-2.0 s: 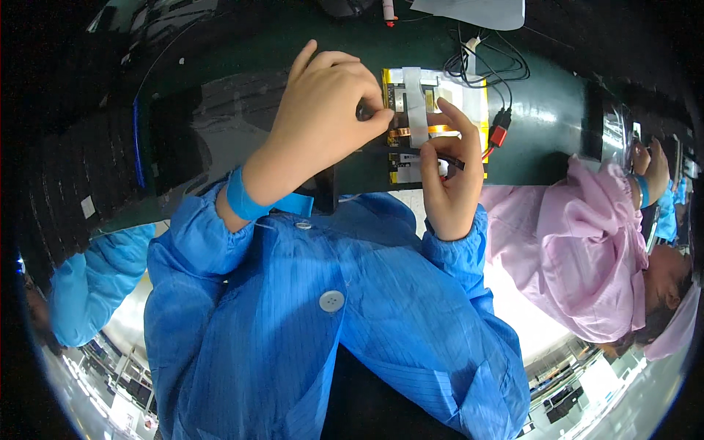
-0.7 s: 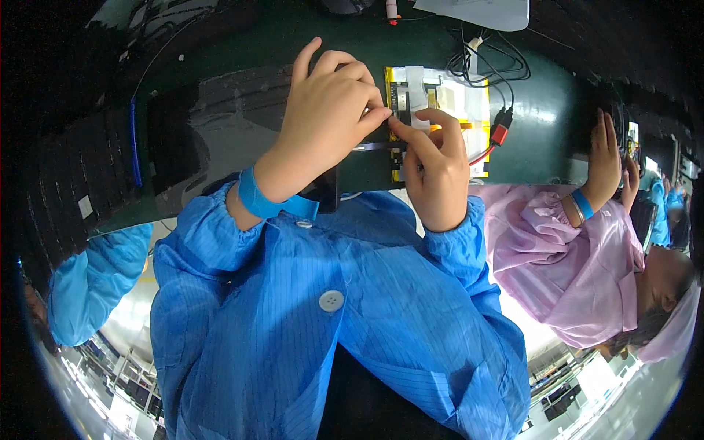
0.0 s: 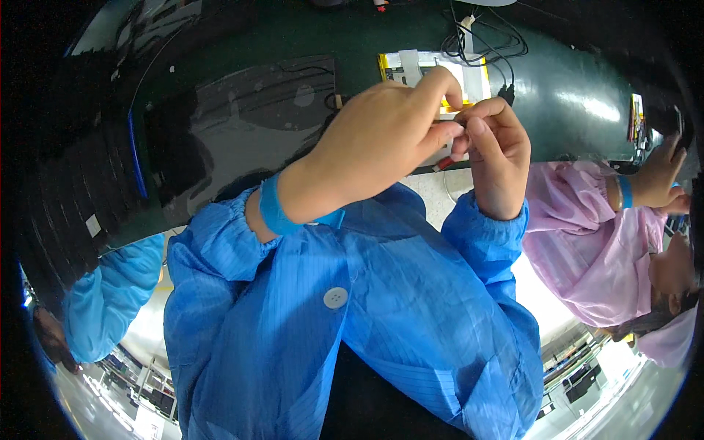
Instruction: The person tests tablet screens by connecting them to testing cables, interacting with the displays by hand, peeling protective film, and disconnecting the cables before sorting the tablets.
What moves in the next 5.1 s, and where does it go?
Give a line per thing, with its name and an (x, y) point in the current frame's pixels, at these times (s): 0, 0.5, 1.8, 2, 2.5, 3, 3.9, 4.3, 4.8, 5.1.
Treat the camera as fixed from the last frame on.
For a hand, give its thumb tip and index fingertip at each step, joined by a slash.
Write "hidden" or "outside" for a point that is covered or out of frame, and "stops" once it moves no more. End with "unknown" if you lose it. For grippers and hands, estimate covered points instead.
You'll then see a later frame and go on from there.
tablet screen: (242, 132) (242, 132) (242, 132) (242, 132) (242, 132) (242, 132) (242, 132) (242, 132) (242, 132) (224, 135)
black ribbon cable: (456, 123) (376, 116) (372, 131) (373, 121) (361, 128) stops
left hand: (446, 136)/(443, 113) (369, 118)/(358, 110) (358, 121)/(358, 115) (361, 122)/(371, 103) (329, 210)/(345, 178) (209, 199)/(194, 161) (159, 202)/(152, 188) (167, 187)/(139, 162) (157, 186)/(140, 160) (181, 197)/(144, 163)
right hand: (466, 120)/(464, 106) (384, 110)/(385, 91) (388, 145)/(381, 122) (399, 142)/(379, 117) (454, 99)/(433, 66) (472, 95)/(445, 64) (483, 84)/(471, 68) (464, 116)/(454, 98) (273, 224)/(234, 195) (270, 224)/(237, 197)

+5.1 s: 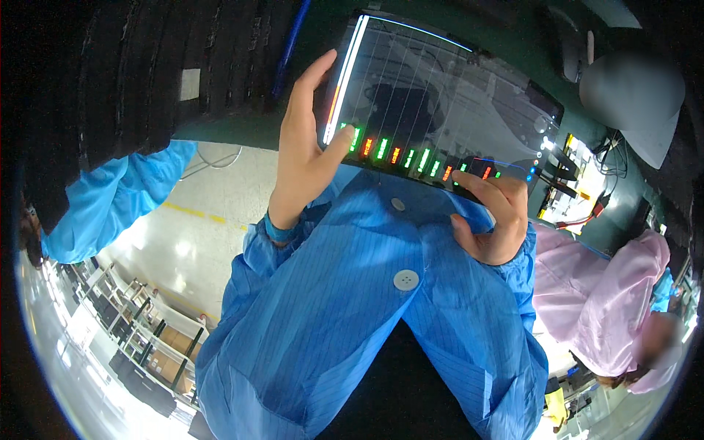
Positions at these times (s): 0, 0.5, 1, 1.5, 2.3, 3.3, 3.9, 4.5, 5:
clear protective film: hidden hidden hidden (542, 183) (423, 223) (391, 163) (431, 176) (494, 140) (511, 154)
left hand: (353, 128)/(331, 56) (354, 63)/(334, 16) (389, 21)/(389, 18) (349, 96)/(364, 95) (322, 44)/(330, 26) (239, 37)/(296, 8) (325, 36)/(335, 4) (431, 203)/(432, 194) (340, 60)/(348, 32)
right hand: (447, 213)/(472, 183) (469, 205)/(498, 181) (481, 186)/(508, 154) (538, 166)/(541, 160) (427, 265)/(423, 238) (390, 275)/(377, 243) (445, 234)/(444, 207) (476, 193)/(480, 161) (569, 177)/(562, 166)

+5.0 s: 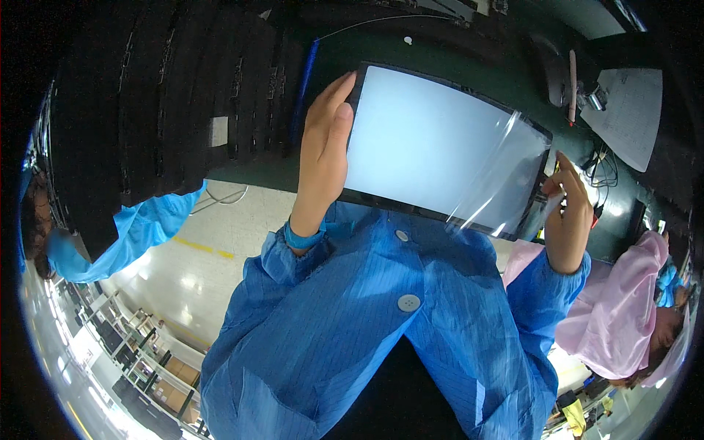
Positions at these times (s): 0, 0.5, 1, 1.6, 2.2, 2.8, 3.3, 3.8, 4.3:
clear protective film: (506, 181) (525, 184) (504, 180) (457, 132) hidden hidden hidden hidden hidden
white USB cable: hidden hidden hidden hidden hidden hidden (499, 247) (509, 261) (552, 203)
left hand: (350, 109)/(353, 80) (317, 142)/(345, 81) (312, 100)/(354, 68) (381, 124)/(385, 116) (352, 102)/(340, 59) (468, 173)/(478, 123) (500, 188)/(530, 181) (537, 142)/(540, 117) (531, 139)/(534, 121)
right hand: (561, 195)/(553, 186) (572, 212)/(565, 203) (545, 188)/(545, 184) (548, 131)/(551, 120) (489, 28)/(453, 24) (596, 259)/(580, 248) (531, 250)/(518, 231) (545, 272)/(540, 268) (552, 213)/(553, 206)

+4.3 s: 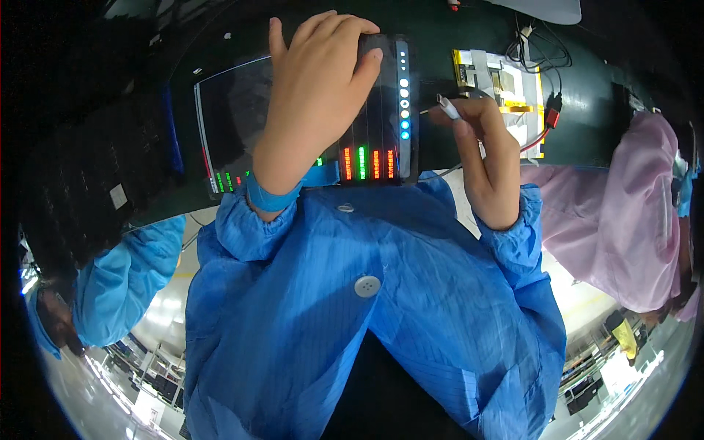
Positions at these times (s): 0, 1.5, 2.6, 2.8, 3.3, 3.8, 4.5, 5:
tablet screen: (303, 115) (315, 128) (300, 125) stops
white USB cable: (449, 109) (433, 120) (428, 131) (426, 133) (425, 130) (426, 130) (445, 132) (455, 130)
left hand: (374, 48)/(373, 27) (196, 123)/(193, 88) (411, 101)/(388, 49) (410, 103)/(389, 49) (412, 102)/(392, 43) (412, 104)/(400, 37) (256, 150)/(218, 77) (277, 174)/(215, 119)
right hand: (454, 121)/(453, 112) (441, 130)/(447, 121) (434, 139)/(443, 129) (434, 141)/(445, 131) (435, 139)/(444, 127) (436, 137)/(442, 124) (453, 142)/(455, 129) (454, 136)/(450, 118)

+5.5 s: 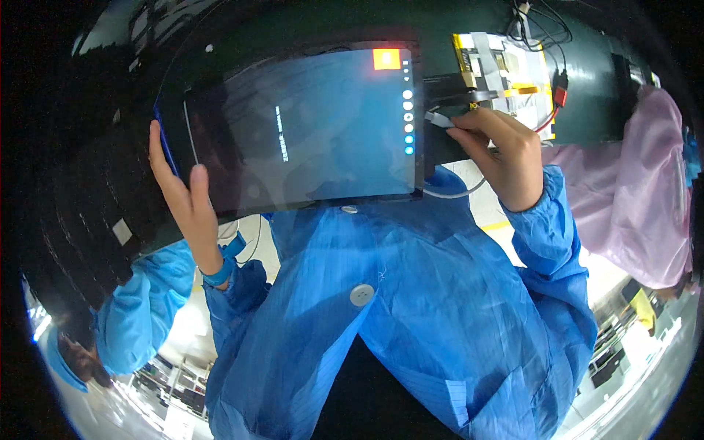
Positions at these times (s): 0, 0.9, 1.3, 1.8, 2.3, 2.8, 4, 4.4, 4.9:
left hand: (202, 156)/(154, 123) (190, 152)/(178, 109) (203, 139)/(172, 106) (418, 96)/(412, 39) (413, 95)/(406, 46) (419, 97)/(412, 46) (433, 174)/(440, 155) (203, 173)/(205, 157) (199, 169)/(175, 158)
right hand: (455, 133)/(462, 124) (449, 140)/(452, 129) (447, 140)/(451, 128) (456, 140)/(449, 127) (459, 141)/(449, 126) (463, 142)/(452, 127) (519, 113)/(517, 111) (524, 71)/(498, 58) (399, 187)/(386, 144)

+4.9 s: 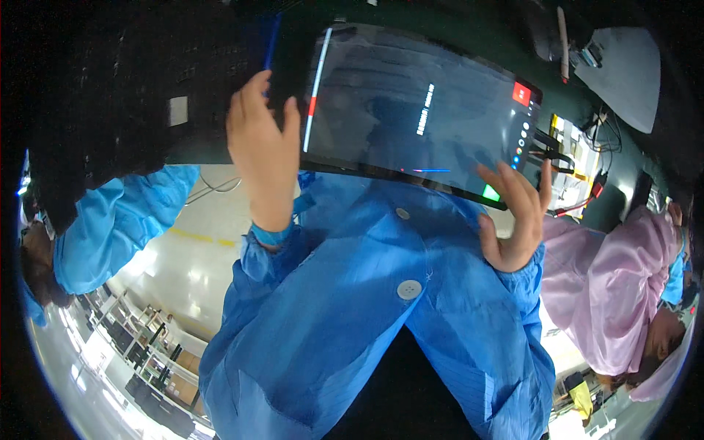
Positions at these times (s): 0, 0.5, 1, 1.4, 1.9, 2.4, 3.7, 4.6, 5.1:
tablet screen: (424, 110) (424, 110) (424, 110) (424, 110) (385, 114) (394, 112) (426, 125) stops
red test cable: (570, 208) (570, 208) (552, 216) (546, 197) (505, 150) (499, 159) (499, 178) (513, 174) (509, 176)
left hand: (286, 99)/(269, 74) (277, 117)/(272, 87) (337, 105)/(355, 76) (425, 173)/(476, 162) (300, 66)/(287, 40) (295, 57)/(293, 36) (349, 64)/(320, 7) (407, 173)/(413, 96) (396, 125)/(390, 51)
right hand: (478, 207)/(498, 170) (570, 213)/(597, 193) (552, 222)/(561, 212) (550, 200)/(561, 190) (529, 170)/(534, 165) (529, 176)/(531, 169) (516, 194)/(524, 184) (521, 186)/(527, 179) (526, 198)/(535, 182)

